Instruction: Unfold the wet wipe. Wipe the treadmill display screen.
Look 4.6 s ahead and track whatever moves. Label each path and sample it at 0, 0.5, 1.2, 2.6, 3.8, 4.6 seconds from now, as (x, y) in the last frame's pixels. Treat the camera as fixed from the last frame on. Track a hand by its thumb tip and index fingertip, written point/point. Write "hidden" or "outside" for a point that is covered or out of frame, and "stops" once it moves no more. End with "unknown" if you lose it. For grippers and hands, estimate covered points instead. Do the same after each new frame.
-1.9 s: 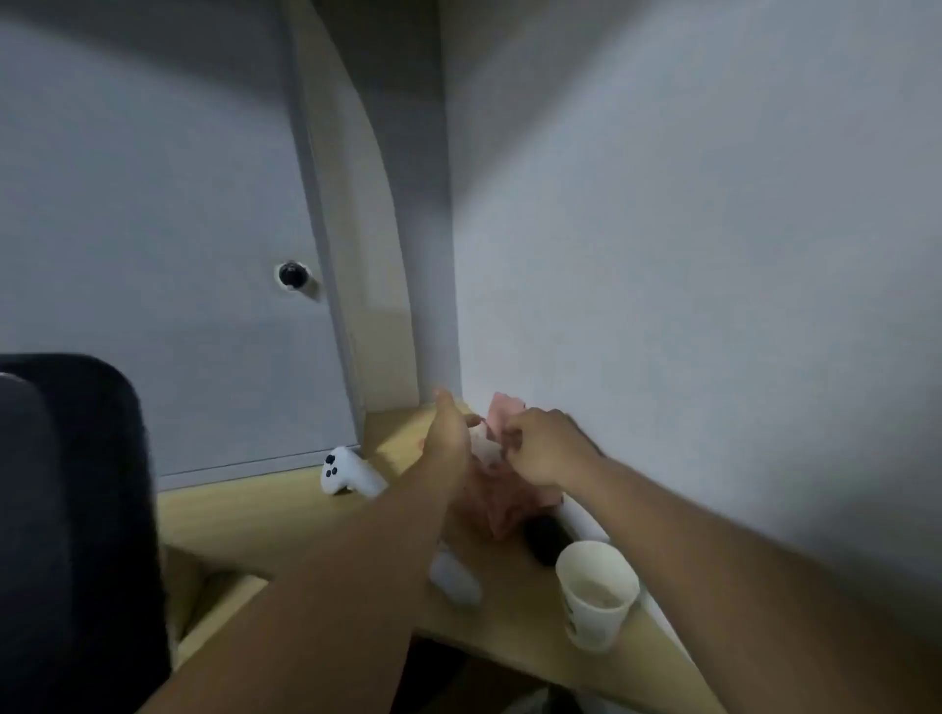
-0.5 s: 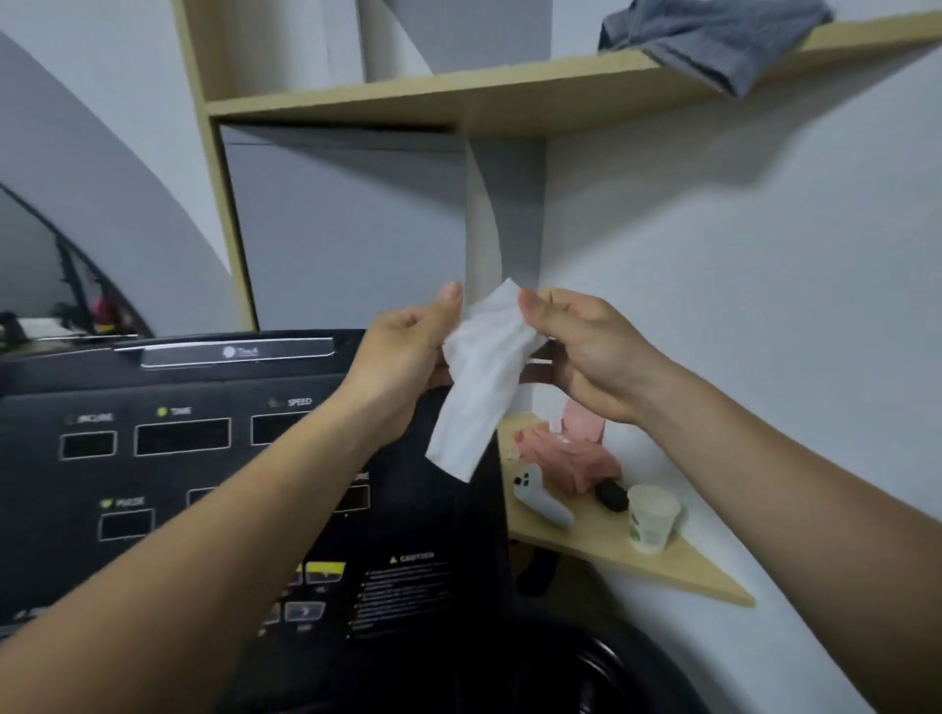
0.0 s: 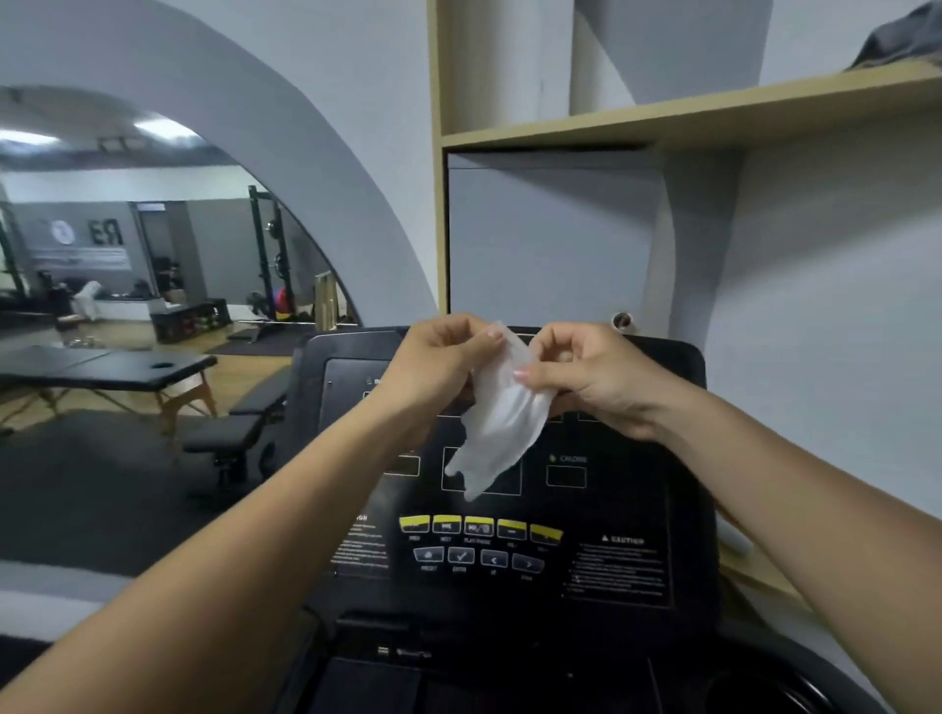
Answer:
white wet wipe: (500, 408) (442, 378) (404, 433) (449, 372) (343, 357) (333, 471)
left hand: (502, 330)/(501, 354) (363, 304)/(375, 332) (368, 338)/(372, 358) (484, 422)/(478, 373) (346, 416)/(342, 359) (323, 531)/(331, 474)
right hand: (513, 374)/(526, 368) (481, 396)/(458, 413) (447, 365)/(420, 391) (500, 362)/(488, 335) (350, 403)/(355, 350) (350, 529)/(355, 472)

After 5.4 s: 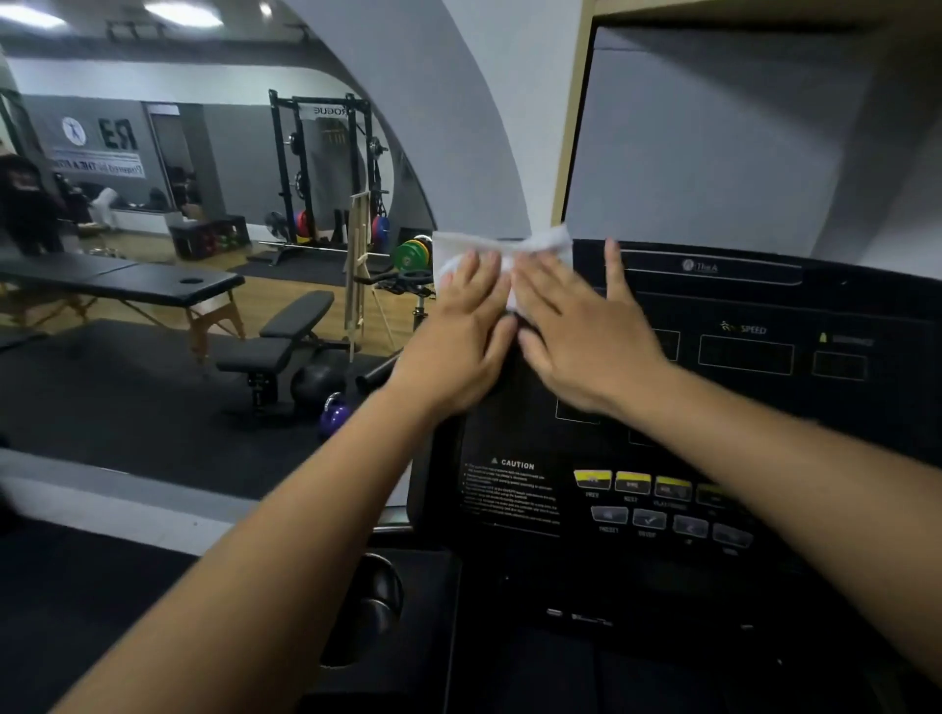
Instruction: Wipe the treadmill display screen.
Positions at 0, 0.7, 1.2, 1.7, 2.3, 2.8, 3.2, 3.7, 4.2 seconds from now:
white wet wipe: (503, 262) (494, 283) (477, 472) (504, 369) (542, 337) (548, 409) (552, 426) (560, 392) (498, 283)
left hand: (505, 315)/(499, 260) (492, 316)/(487, 256) (467, 523)/(471, 472) (502, 425)/(490, 353) (505, 386)/(515, 334) (562, 446)/(541, 412) (530, 446)/(533, 442) (504, 364)/(521, 359) (463, 420)/(452, 374)
right hand: (523, 331)/(521, 270) (512, 339)/(505, 278) (510, 558)/(500, 497) (521, 445)/(517, 378) (576, 376)/(566, 341) (577, 433)/(575, 419) (590, 444)/(579, 441) (603, 316)/(602, 298) (492, 342)/(497, 268)

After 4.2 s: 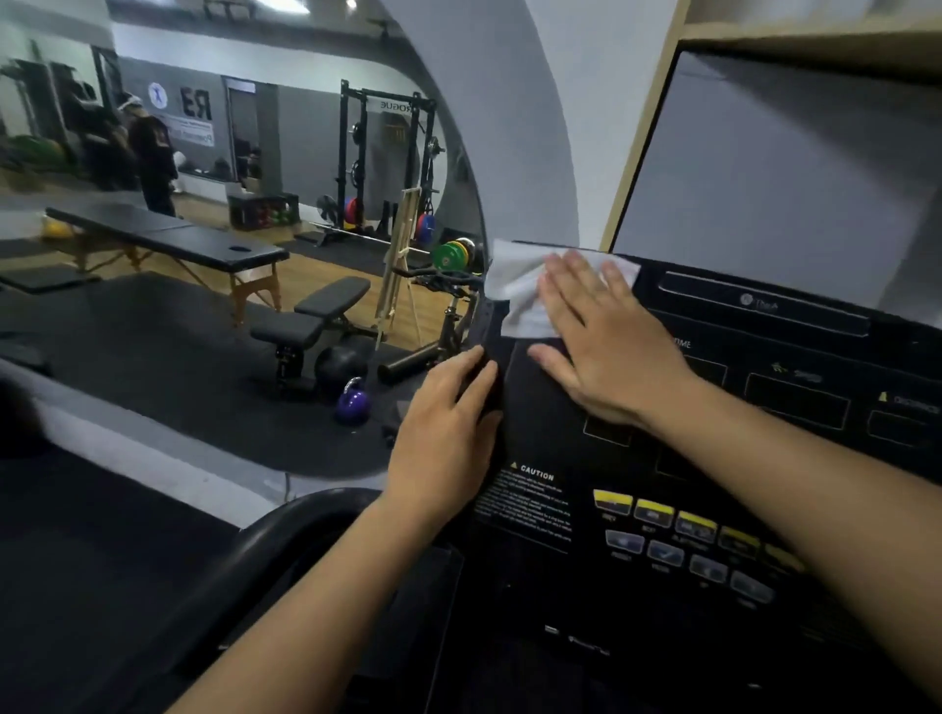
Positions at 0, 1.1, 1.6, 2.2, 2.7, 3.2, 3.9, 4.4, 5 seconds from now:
white wet wipe: (548, 287) (467, 426) (462, 492) (564, 279) (562, 269) (595, 250) (637, 307) (665, 302) (744, 316)
left hand: (490, 419)/(485, 370) (518, 573)/(496, 498) (485, 580)/(474, 567) (529, 437)/(516, 407) (538, 393)/(543, 351) (540, 394)/(543, 350) (609, 353)/(603, 304) (654, 361)/(635, 310) (735, 374)/(719, 306)
right hand: (533, 345)/(548, 273) (489, 506)/(464, 440) (502, 579)/(484, 502) (555, 345)/(562, 288) (551, 349)/(559, 297) (557, 317)/(590, 266) (636, 389)/(635, 334) (672, 370)/(677, 315) (749, 387)/(742, 331)

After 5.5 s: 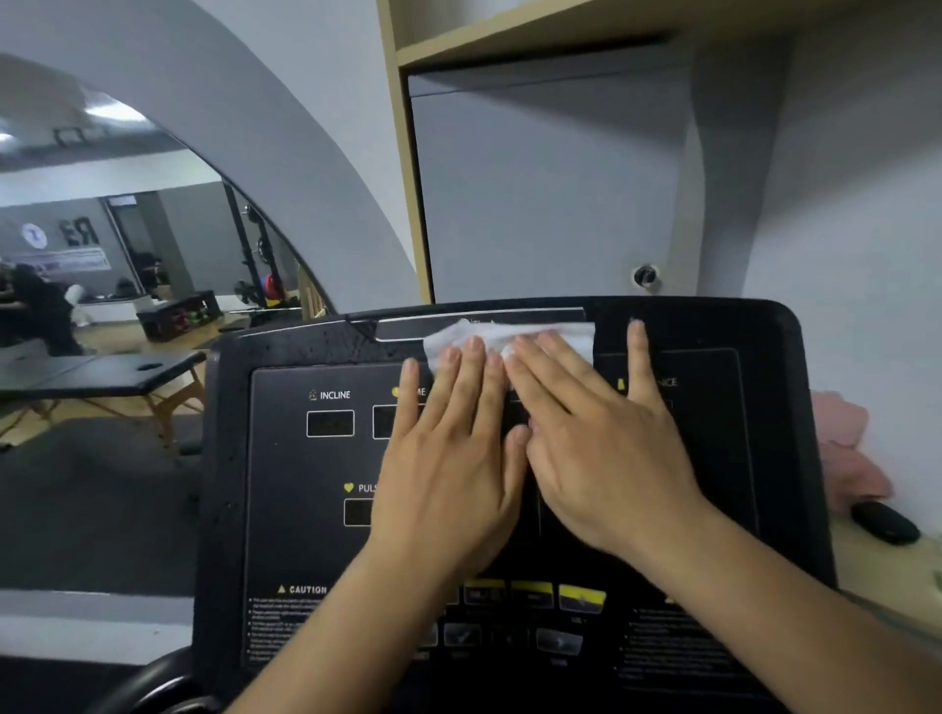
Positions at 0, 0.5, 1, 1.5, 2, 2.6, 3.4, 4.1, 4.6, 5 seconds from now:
white wet wipe: (506, 347) (592, 302) (639, 354) (715, 311) (724, 403) (691, 381) (578, 414) (423, 407) (333, 374) (282, 392)
left hand: (518, 420)/(493, 344) (593, 378)/(578, 297) (654, 444)/(624, 361) (739, 404)/(706, 310) (725, 513)/(693, 420) (693, 485)/(660, 395) (577, 514)/(553, 427) (410, 492)/(404, 416) (323, 451)/(317, 382) (270, 467)/(270, 405)
right hand: (529, 422)/(517, 355) (605, 385)/(594, 315) (667, 444)/(643, 363) (751, 395)/(718, 315) (767, 502)/(731, 416) (719, 458)/(699, 377) (595, 497)/(580, 416) (425, 482)/(435, 409) (327, 444)/(350, 374) (266, 459)/(292, 391)

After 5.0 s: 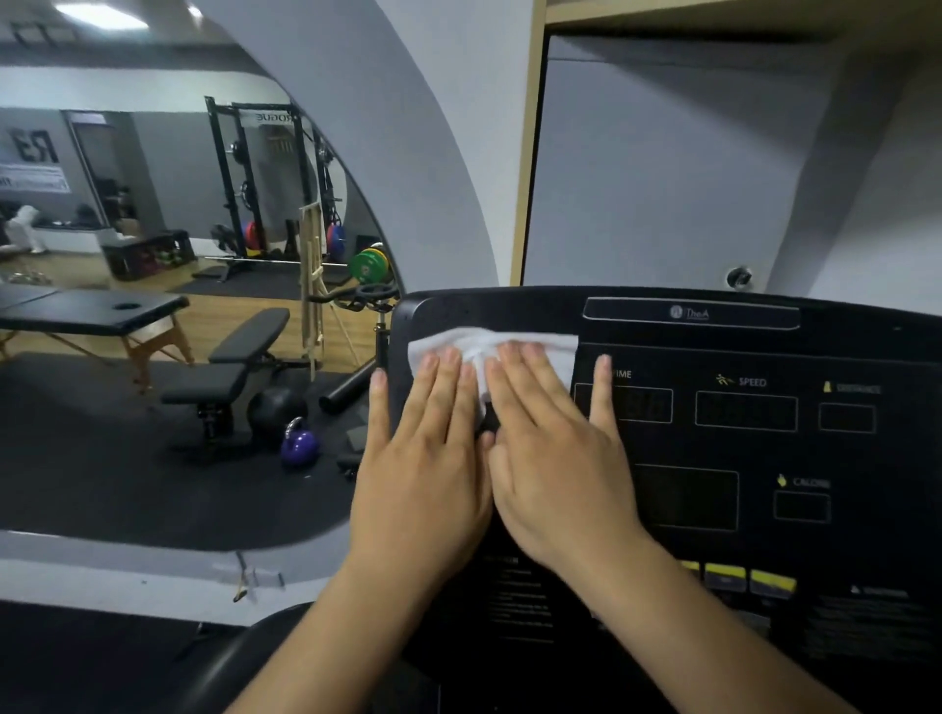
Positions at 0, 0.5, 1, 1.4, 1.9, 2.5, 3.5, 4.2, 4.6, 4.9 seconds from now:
white wet wipe: (490, 361) (443, 439) (453, 389) (490, 405) (537, 434) (613, 428) (746, 424) (854, 440) (929, 460) outside
left hand: (480, 437)/(460, 372) (428, 509)/(416, 454) (446, 457)/(431, 399) (487, 484)/(470, 422) (540, 514)/(518, 449) (610, 512)/(585, 447) (716, 503)/(700, 441) (854, 547)/(811, 455) (928, 566)/(885, 475) outside/(913, 498)
right hand: (493, 429)/(490, 361) (454, 530)/(441, 453) (467, 464)/(456, 397) (505, 494)/(491, 418) (560, 521)/(536, 449) (633, 515)/(609, 441) (782, 487)/(768, 419) (874, 512)/(857, 446) outside/(928, 466) outside/(935, 472)

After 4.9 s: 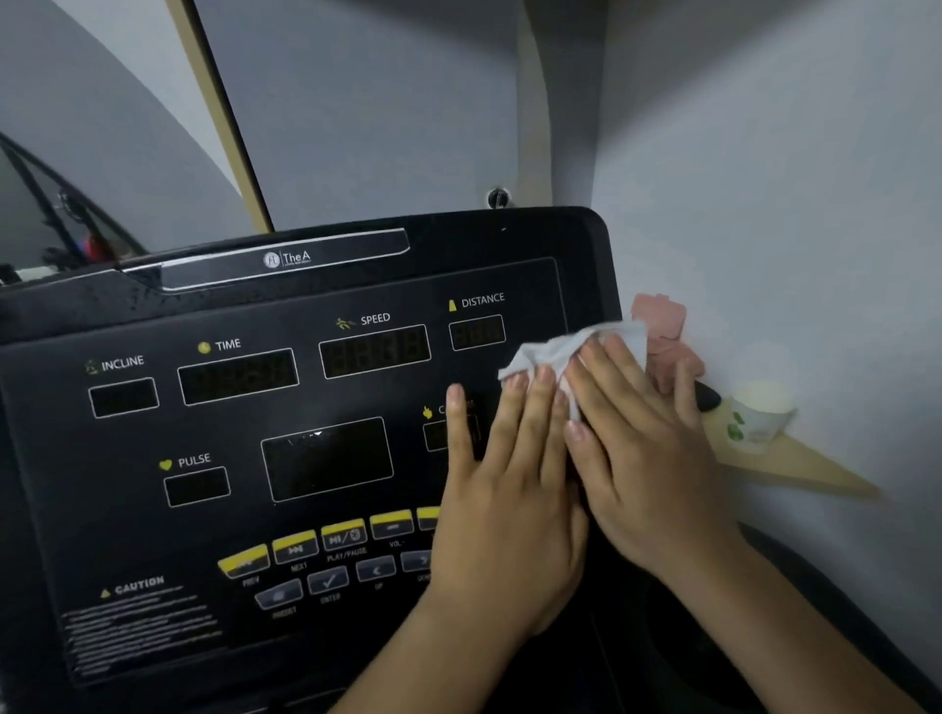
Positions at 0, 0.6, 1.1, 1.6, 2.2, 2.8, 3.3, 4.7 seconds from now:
white wet wipe: (574, 361) (532, 396) (466, 420) (416, 454) (347, 454) (261, 415) (197, 491) (33, 545)
left hand: (577, 480)/(553, 394) (526, 494)/(499, 414) (466, 529)/(441, 442) (401, 548)/(380, 464) (322, 542)/(322, 457) (245, 499)/(239, 416) (187, 589)/(177, 498) (43, 645)/(20, 564)
right hand: (580, 418)/(573, 362) (537, 456)/(540, 395) (454, 485)/(471, 418) (409, 531)/(426, 454) (336, 548)/(364, 460) (252, 504)/(285, 421) (182, 590)/(222, 496) (25, 676)/(37, 567)

